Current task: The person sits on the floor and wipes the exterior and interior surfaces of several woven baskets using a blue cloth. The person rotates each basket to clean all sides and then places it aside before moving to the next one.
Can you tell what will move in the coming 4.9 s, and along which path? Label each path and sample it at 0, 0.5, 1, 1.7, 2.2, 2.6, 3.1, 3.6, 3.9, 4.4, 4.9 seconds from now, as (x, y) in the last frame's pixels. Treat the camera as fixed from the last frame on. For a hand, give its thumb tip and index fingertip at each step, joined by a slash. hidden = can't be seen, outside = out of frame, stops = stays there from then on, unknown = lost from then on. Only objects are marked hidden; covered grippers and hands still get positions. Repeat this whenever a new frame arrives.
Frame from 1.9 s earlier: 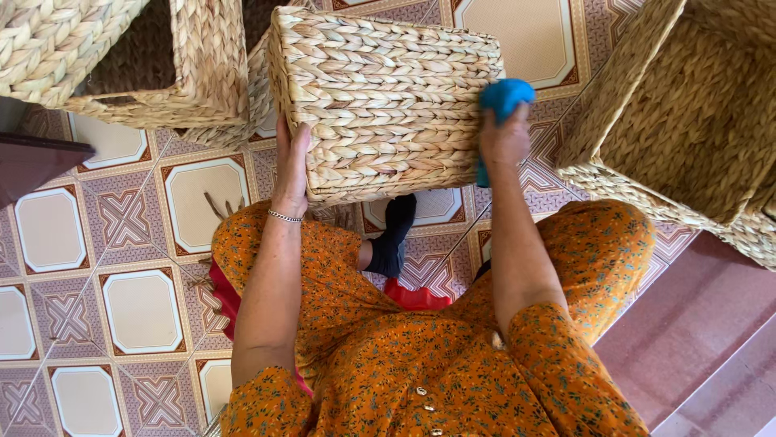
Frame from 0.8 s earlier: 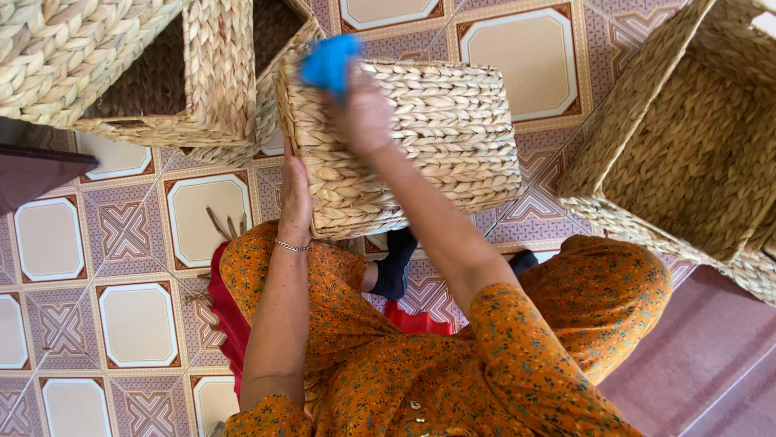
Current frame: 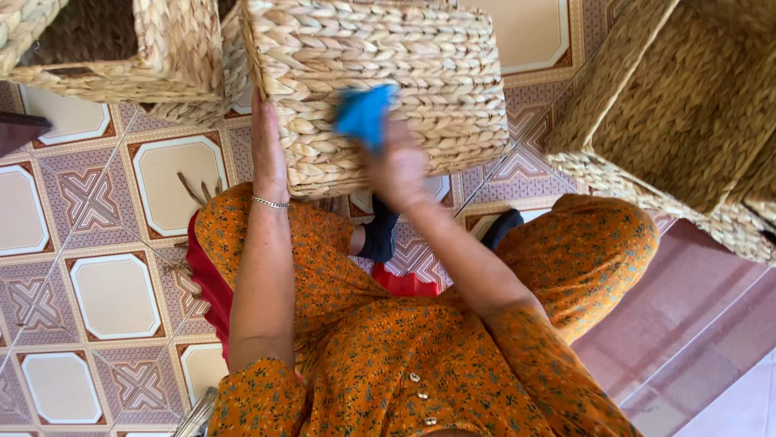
blue cloth: (364, 114) (521, 119) (365, 103) (329, 115) (512, 96) (322, 136) (566, 145) (510, 91) (434, 56) (385, 50) (286, 27)
woven rectangular basket: (378, 95) (377, 91) (402, 93) (379, 98) (356, 104) (369, 82) (387, 81) (263, 116) (193, 120) (147, 101) (38, 65)
left hand: (267, 102)/(258, 81) (302, 97)/(263, 65) (308, 78)/(304, 61) (291, 99)/(284, 80) (297, 115)/(274, 88) (288, 95)/(267, 68) (348, 50)/(323, 15) (246, 160)/(229, 132) (224, 172)/(206, 156) (218, 168)/(199, 171) (127, 140)/(113, 137)
right hand: (371, 142)/(388, 106) (498, 120)/(537, 106) (374, 132)/(399, 93) (347, 140)/(372, 98) (497, 101)/(539, 86) (351, 163)/(363, 118) (576, 127)/(585, 123) (499, 85)/(529, 69) (424, 55)/(444, 35) (371, 48)/(394, 26) (272, 30)/(289, 10)

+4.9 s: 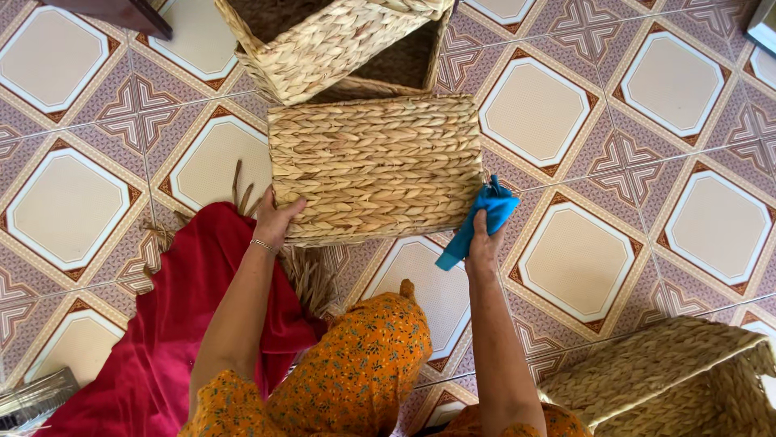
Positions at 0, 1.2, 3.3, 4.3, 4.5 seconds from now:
blue cloth: (487, 215) (616, 288) outside (686, 385) (664, 394)
woven rectangular basket: (376, 170) (396, 140) (698, 335) stops
woven rectangular basket: (673, 391) (673, 391) outside outside outside
left hand: (305, 201)/(281, 182) (358, 197)/(334, 175) (750, 333)/(709, 332) (754, 308)/(708, 335) (766, 320)/(714, 336)
right hand: (480, 213)/(493, 205) (605, 304)/(628, 283) outside (698, 407)/(733, 399) (689, 413)/(713, 405)

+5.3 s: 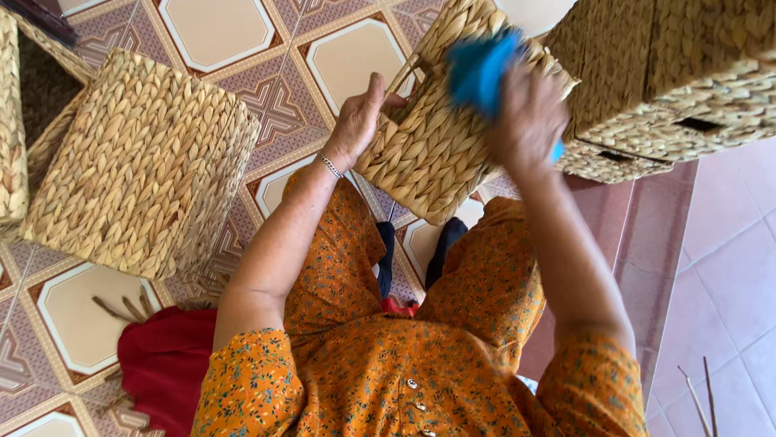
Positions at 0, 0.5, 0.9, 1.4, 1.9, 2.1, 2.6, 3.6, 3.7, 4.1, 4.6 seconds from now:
blue cloth: (483, 73) (387, 216) (476, 26) (393, 188) (505, 81) (532, 116) (574, 158) (343, 138) (334, 143) (513, 140) (457, 114)
woven rectangular basket: (461, 109) (452, 96) (446, 99) (450, 87) (442, 125) (480, 136) (473, 138) (431, 150) (426, 152) (404, 166) (422, 158)
left hand: (375, 81)/(404, 105) (355, 70)/(389, 101) (358, 77)/(391, 105) (357, 79)/(380, 110) (385, 74)/(393, 85) (457, 49)/(454, 51) (452, 59)/(427, 67) (335, 92)/(332, 114) (327, 92)/(320, 117) (316, 104)/(308, 131) (324, 102)/(313, 126)
right hand: (485, 90)/(506, 63) (394, 214)/(379, 195) (470, 53)/(506, 13) (412, 179)/(399, 155) (501, 112)/(547, 62) (515, 134)/(551, 103) (571, 144)/(600, 153) (370, 166)/(387, 128) (369, 168)/(378, 130) (496, 140)/(535, 132) (453, 135)/(478, 117)

